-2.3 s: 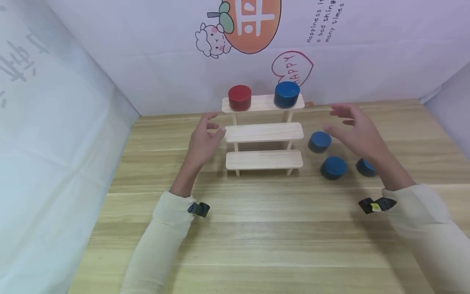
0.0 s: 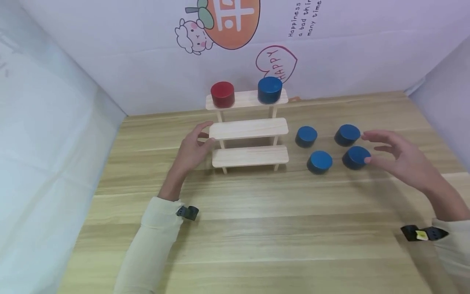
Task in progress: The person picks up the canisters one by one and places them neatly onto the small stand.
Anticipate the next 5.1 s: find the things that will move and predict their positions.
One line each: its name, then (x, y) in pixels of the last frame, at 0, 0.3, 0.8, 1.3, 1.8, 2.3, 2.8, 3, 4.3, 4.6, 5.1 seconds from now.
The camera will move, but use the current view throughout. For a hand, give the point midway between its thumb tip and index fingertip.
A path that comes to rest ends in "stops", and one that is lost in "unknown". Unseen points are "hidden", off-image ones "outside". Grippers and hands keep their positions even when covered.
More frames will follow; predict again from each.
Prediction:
blue round canister: (356, 158) (356, 158) (356, 158) (356, 158) (356, 158) (356, 158) (356, 158) (356, 158) (358, 149) (354, 146) (341, 142)
right hand: (371, 147) (375, 147) (385, 151) (386, 150) (374, 153) (366, 155) (362, 156) (362, 156) (364, 145) (361, 143) (347, 139)

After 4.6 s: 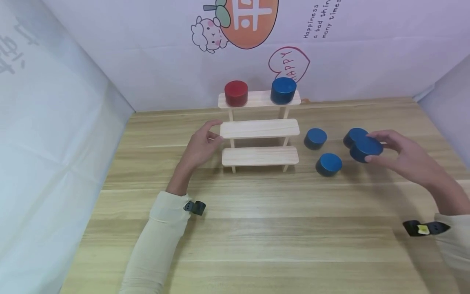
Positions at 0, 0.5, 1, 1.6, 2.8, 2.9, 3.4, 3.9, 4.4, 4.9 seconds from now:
blue round canister: (366, 149) (353, 145) (335, 140) (298, 134) (258, 123) (254, 123) (241, 123) stops
right hand: (372, 147) (359, 142) (340, 137) (302, 130) (262, 120) (258, 120) (245, 121) stops

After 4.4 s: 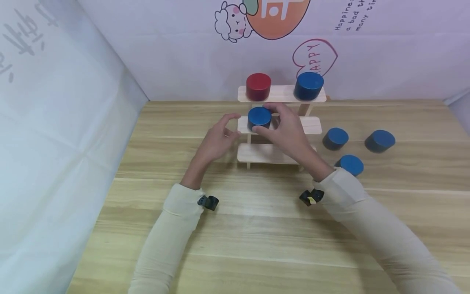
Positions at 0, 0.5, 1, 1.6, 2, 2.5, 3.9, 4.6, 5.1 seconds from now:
right hand: (263, 116) (264, 115) (276, 114) (314, 117) (342, 123) (372, 137) (381, 165) (360, 165) (353, 166)

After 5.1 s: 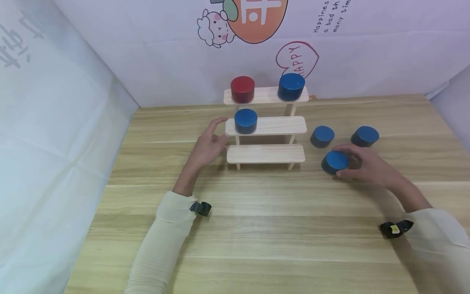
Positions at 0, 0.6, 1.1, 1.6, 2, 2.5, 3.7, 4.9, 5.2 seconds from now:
blue round canister: (335, 163) (338, 157) (333, 143) (320, 131) (309, 123) (297, 119) (290, 120) stops
right hand: (340, 163) (342, 156) (336, 140) (325, 128) (313, 120) (300, 116) (293, 116) (307, 120) (314, 122)

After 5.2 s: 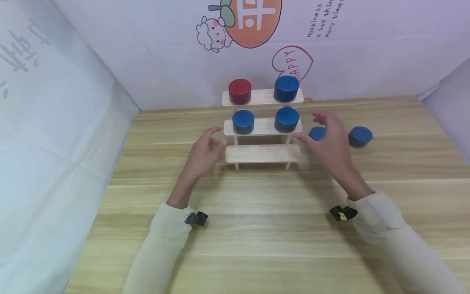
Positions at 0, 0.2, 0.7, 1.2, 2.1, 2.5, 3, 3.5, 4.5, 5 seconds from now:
left hand: (229, 135) (230, 136) (232, 142) (232, 147) (232, 150) stops
right hand: (308, 122) (313, 124) (322, 131) (333, 139) (365, 147) (375, 144) (387, 141) (390, 138) (366, 133) (365, 133)

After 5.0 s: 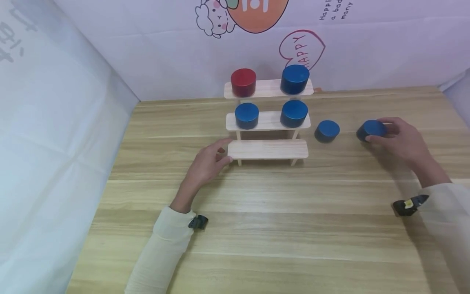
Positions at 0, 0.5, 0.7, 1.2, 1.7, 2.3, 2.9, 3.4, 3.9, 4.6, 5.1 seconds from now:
blue round canister: (372, 131) (376, 131) (374, 131) (370, 132) (352, 140) (312, 143) (279, 144) (262, 146) (253, 148) (248, 148) (249, 146)
right hand: (379, 127) (383, 126) (381, 125) (376, 128) (357, 136) (315, 141) (283, 142) (266, 145) (257, 147) (253, 147) (253, 145)

